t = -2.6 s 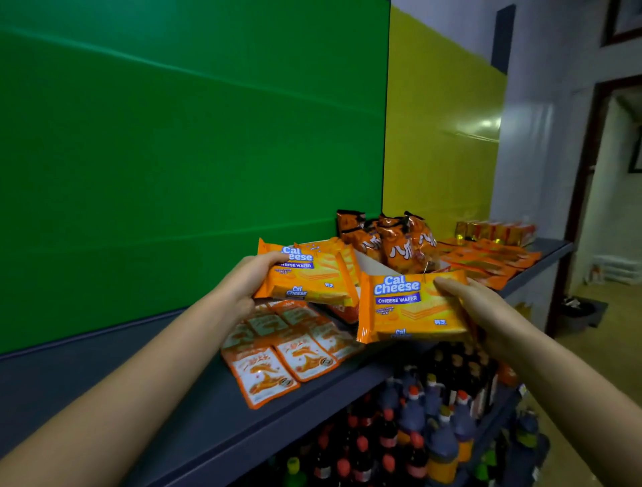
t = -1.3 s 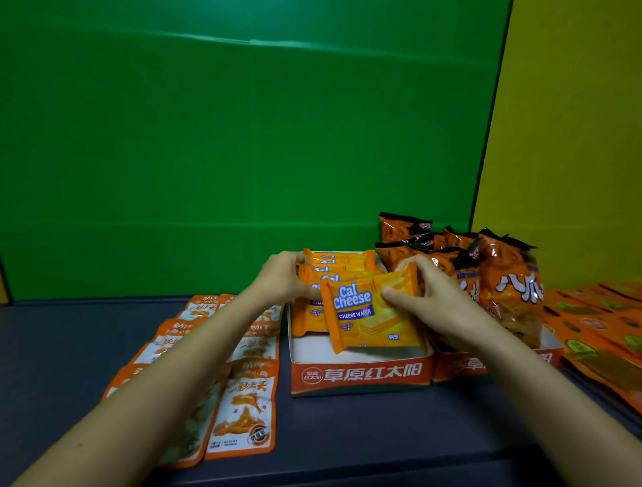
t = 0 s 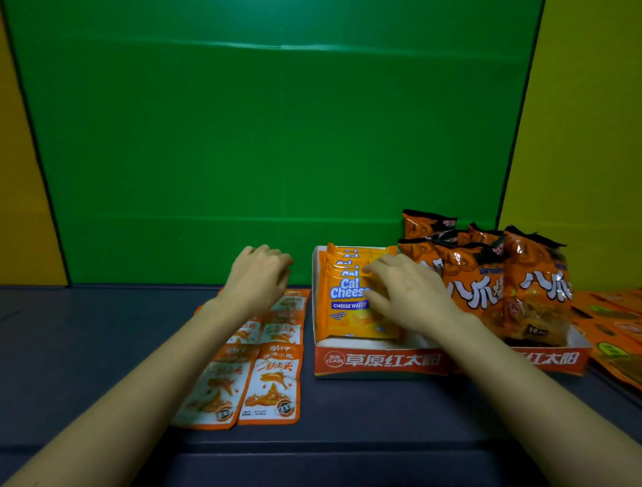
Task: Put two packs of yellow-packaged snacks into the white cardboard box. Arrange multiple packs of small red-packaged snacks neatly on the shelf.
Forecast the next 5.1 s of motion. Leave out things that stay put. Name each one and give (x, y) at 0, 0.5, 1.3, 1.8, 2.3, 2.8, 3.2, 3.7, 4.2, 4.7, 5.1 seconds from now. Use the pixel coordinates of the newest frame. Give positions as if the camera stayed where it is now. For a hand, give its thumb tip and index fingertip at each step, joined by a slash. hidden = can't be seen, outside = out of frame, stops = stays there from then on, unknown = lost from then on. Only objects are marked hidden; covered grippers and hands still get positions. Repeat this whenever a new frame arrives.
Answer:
left hand: (289, 260)/(291, 254) (128, 323)/(125, 315) outside outside outside outside outside outside outside outside outside
right hand: (360, 283)/(359, 257) (176, 321)/(170, 304) outside outside outside outside outside outside outside outside outside

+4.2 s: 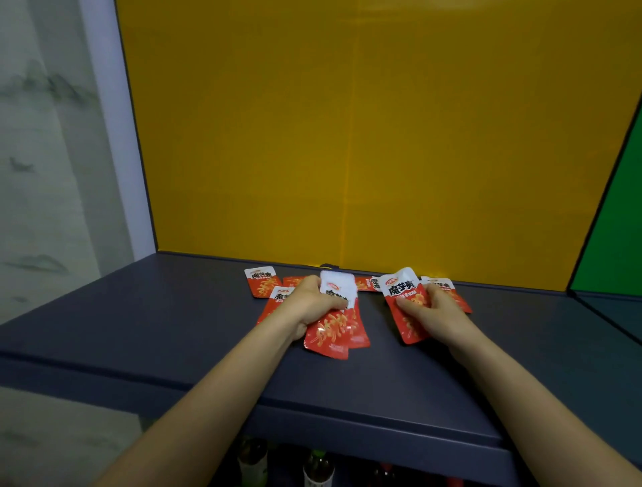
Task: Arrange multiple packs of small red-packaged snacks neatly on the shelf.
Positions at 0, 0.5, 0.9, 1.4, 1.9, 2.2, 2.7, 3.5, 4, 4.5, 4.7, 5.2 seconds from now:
small red and white snack packet: (407, 305) (397, 300) (391, 309) (474, 339) outside outside outside outside stops
small red and white snack packet: (332, 316) (286, 310) (300, 318) (348, 312) outside outside outside outside outside outside outside outside
small red and white snack packet: (356, 327) hidden hidden hidden hidden hidden hidden hidden hidden outside outside outside
small red and white snack packet: (275, 303) (274, 317) hidden hidden hidden hidden hidden hidden hidden hidden hidden hidden
left hand: (348, 306)/(337, 294) (307, 301)/(276, 291) (316, 315)/(272, 278) (372, 303)/(365, 286) outside outside outside outside/(636, 285) outside outside outside outside
right hand: (393, 297)/(401, 294) (384, 290)/(392, 284) (377, 299)/(387, 294) (457, 325)/(472, 323) outside outside outside outside outside outside outside outside

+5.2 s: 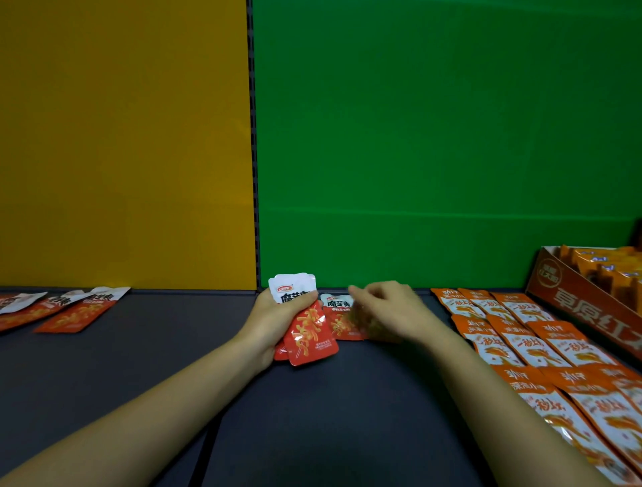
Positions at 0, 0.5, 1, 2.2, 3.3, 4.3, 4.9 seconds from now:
small red and white snack packet: (306, 321) (330, 321) (411, 311) (407, 319) hidden hidden hidden
small red and white snack packet: hidden (296, 326) (303, 326) (345, 368) hidden hidden hidden
small red and white snack packet: (82, 311) (82, 311) (82, 311) (82, 311) (82, 311) (83, 310) (110, 297)
left hand: (320, 290)/(316, 287) (329, 296)/(328, 294) (307, 302)/(311, 307) (356, 328)/(320, 302) outside outside outside
right hand: (345, 286)/(357, 312) (327, 310)/(350, 322) (416, 302)/(430, 317) (403, 292)/(404, 294) outside/(39, 352) (69, 307)/(96, 307) (94, 302)/(123, 299)

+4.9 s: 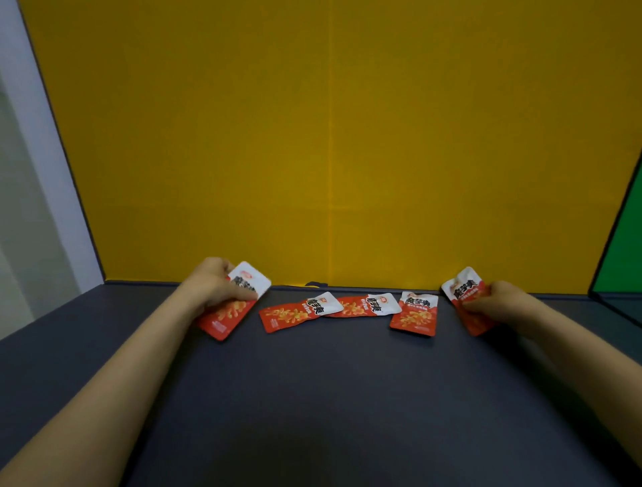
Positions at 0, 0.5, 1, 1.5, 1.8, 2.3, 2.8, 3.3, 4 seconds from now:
small red and white snack packet: (234, 300) (302, 315) (298, 312) (350, 316) (361, 306) (391, 310) (382, 308) outside outside
small red and white snack packet: (299, 312) (323, 305) (330, 290) hidden hidden hidden hidden hidden hidden
small red and white snack packet: (469, 300) (471, 305) (462, 299) (461, 298) (461, 299) (423, 313) (467, 304) outside outside
small red and white snack packet: (415, 313) (415, 313) (415, 313) (415, 313) (415, 313) (414, 328) (455, 326) outside outside
left hand: (258, 294)/(243, 281) (329, 308)/(308, 285) (332, 307)/(323, 299) (377, 312)/(341, 288) (387, 294)/(374, 293) (411, 292)/(404, 291) (399, 284)/(392, 281) outside outside
right hand: (460, 305)/(471, 302) (462, 306)/(468, 300) (450, 299)/(461, 289) (453, 297)/(461, 287) (454, 295)/(457, 291) (420, 301)/(426, 299) (470, 293)/(479, 293) outside outside

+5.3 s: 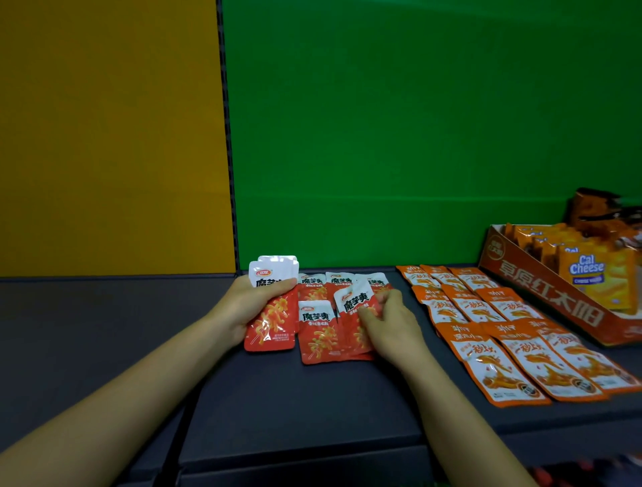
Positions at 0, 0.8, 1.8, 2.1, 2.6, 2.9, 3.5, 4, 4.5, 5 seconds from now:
small red and white snack packet: (272, 305) (270, 307) (324, 346) (337, 340) (324, 375) (325, 390) (329, 424) stops
small red and white snack packet: hidden hidden hidden (303, 364) (247, 359) (291, 357) (381, 352) (437, 368) (423, 378) (435, 382)
small red and white snack packet: hidden hidden hidden hidden hidden hidden (339, 349) (380, 375) (384, 384) (384, 385)
small red and white snack packet: (363, 311) (397, 323) (414, 324) stops
small red and white snack packet: (351, 337) (365, 318) stops
left hand: (297, 281)/(295, 280) (298, 282)/(296, 281) (338, 304)/(350, 309) (318, 335)/(328, 322) (260, 334)/(262, 326) unknown
right hand: (361, 301)/(373, 297) (404, 303)/(415, 296) (322, 338)/(342, 327) (341, 317)/(346, 339) (339, 340)/(345, 344) unknown

